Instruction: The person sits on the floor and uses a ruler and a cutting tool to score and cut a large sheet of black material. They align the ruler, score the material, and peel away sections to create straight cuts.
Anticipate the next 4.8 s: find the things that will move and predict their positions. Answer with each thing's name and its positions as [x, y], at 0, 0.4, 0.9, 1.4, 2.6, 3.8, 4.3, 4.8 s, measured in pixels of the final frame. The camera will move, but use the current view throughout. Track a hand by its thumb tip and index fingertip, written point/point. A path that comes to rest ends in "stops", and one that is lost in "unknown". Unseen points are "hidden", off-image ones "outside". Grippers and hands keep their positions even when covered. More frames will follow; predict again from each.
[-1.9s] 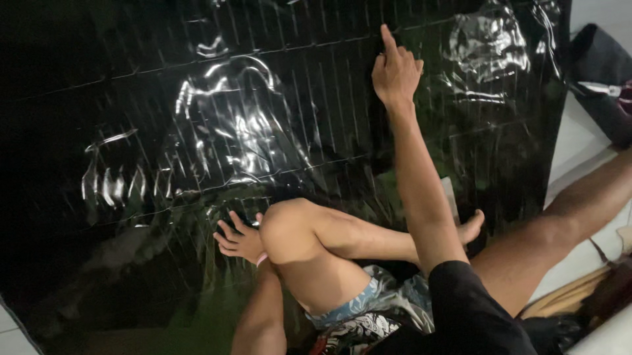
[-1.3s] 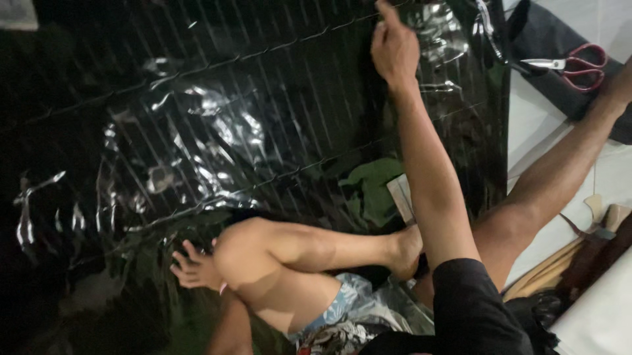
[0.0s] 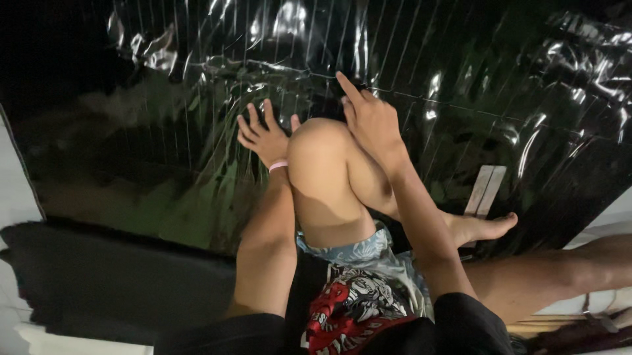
left hand: [294, 117]/[266, 101] [293, 116]/[266, 100] [291, 117]/[264, 101] [299, 114]/[270, 101] [299, 120]/[279, 112] [301, 177]/[300, 174] [337, 216]/[331, 217] [328, 232]/[312, 224]
right hand: [348, 103]/[341, 72] [321, 93]/[297, 64] [365, 112]/[353, 78] [457, 125]/[471, 93] [628, 122]/outside [558, 222]/[556, 196] [522, 202]/[513, 175] [511, 181]/[492, 155]

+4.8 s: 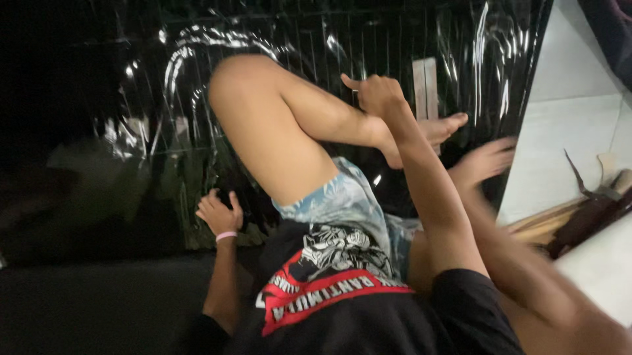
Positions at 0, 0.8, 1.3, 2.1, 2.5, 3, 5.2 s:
left hand: [232, 190]/[215, 187] [220, 194]/[205, 189] [166, 170]/[156, 166] [148, 174]/[130, 177] [161, 170]/[151, 173] [189, 160]/[179, 163] [101, 216]/[80, 202]
right hand: [367, 90]/[344, 70] [306, 124]/[282, 105] [212, 115]/[194, 93] [120, 125]/[103, 110] [78, 124]/[56, 113] [57, 128]/[31, 117] [126, 198]/[115, 190]

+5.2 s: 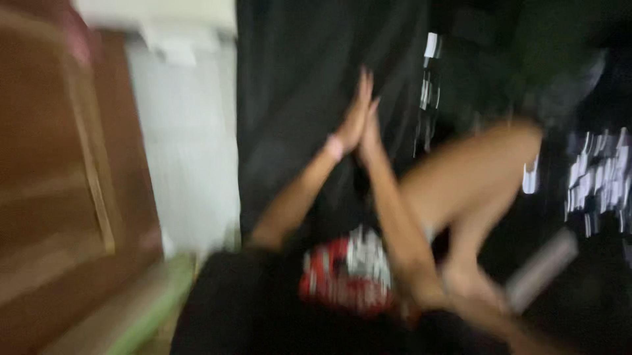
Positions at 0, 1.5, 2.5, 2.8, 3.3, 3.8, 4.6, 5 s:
flat metal ruler template with a centre slot: [541, 270] [601, 148] [535, 178] stops
thin silver scoring tool: hidden hidden outside outside outside [568, 14] hidden hidden
left hand: [319, 67]/[329, 44] [314, 120]/[304, 101] [376, 35]/[367, 33] [376, 64]/[376, 62] [364, 124]/[362, 122] [457, 87]/[459, 59] stops
right hand: [369, 95]/[358, 75] [587, 148]/[609, 154] outside outside outside [552, 9]/[557, 3] [547, 5]/[563, 21] [549, 5]/[563, 21]

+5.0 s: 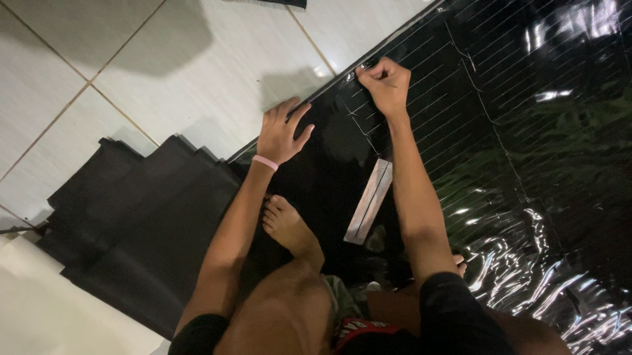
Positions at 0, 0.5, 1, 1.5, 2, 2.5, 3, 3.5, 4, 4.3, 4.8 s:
flat metal ruler template with a centre slot: [369, 201] [369, 201] [369, 201] [369, 201] [369, 201] [369, 201] [452, 175] [447, 156] [444, 149] stops
thin silver scoring tool: hidden hidden hidden hidden hidden hidden [419, 228] [409, 213] [409, 215] stops
left hand: [311, 127]/[307, 105] [310, 123]/[306, 101] [197, 142]/[187, 127] [206, 153]/[197, 130] [284, 149]/[286, 137] [295, 109]/[295, 105] [278, 45]/[279, 38] [374, 158]/[403, 140] [369, 158]/[406, 141] stops
right hand: [360, 68]/[371, 80] [367, 61]/[379, 74] [456, 114]/[457, 118] [420, 194]/[434, 199] [419, 204]/[426, 199] [409, 200]/[419, 200] [387, 190]/[418, 183] [373, 174]/[407, 165] [368, 175]/[401, 165] [365, 175]/[400, 164] [363, 176]/[397, 166]

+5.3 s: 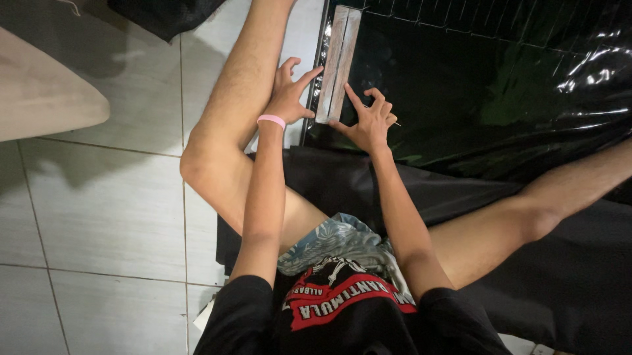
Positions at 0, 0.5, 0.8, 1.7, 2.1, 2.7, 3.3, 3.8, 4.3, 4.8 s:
flat metal ruler template with a centre slot: [338, 65] [340, 67] [340, 66] [309, 63] [312, 64] [322, 51] [310, 63] [318, 64] [322, 62] [339, 76]
left hand: [316, 120]/[323, 69] [320, 121]/[327, 76] [328, 97]/[331, 71] [303, 104]/[320, 79] [323, 91]/[334, 76] [330, 83]/[340, 62] [306, 106]/[329, 48] [307, 108]/[329, 47] [312, 108]/[323, 35] [330, 112]/[340, 46]
right hand: [331, 127]/[347, 89] [332, 127]/[348, 89] [332, 127]/[352, 86] [302, 99]/[300, 100] [306, 111]/[300, 105] unknown

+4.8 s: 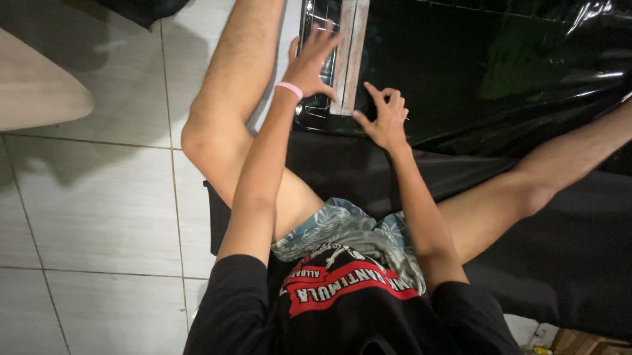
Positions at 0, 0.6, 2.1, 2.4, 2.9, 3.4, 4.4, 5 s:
left hand: [335, 103]/[344, 37] [327, 94]/[339, 39] [331, 97]/[341, 43] [332, 95]/[342, 42] [333, 107]/[340, 33] [323, 107]/[355, 32] [329, 104]/[357, 31] [334, 106]/[348, 29]
right hand: [357, 115]/[369, 88] [344, 116]/[359, 83] [349, 118]/[362, 85] [349, 117]/[361, 83] [348, 115]/[368, 78] [395, 2]/outside [369, 123]/[354, 109] [365, 123]/[350, 110]

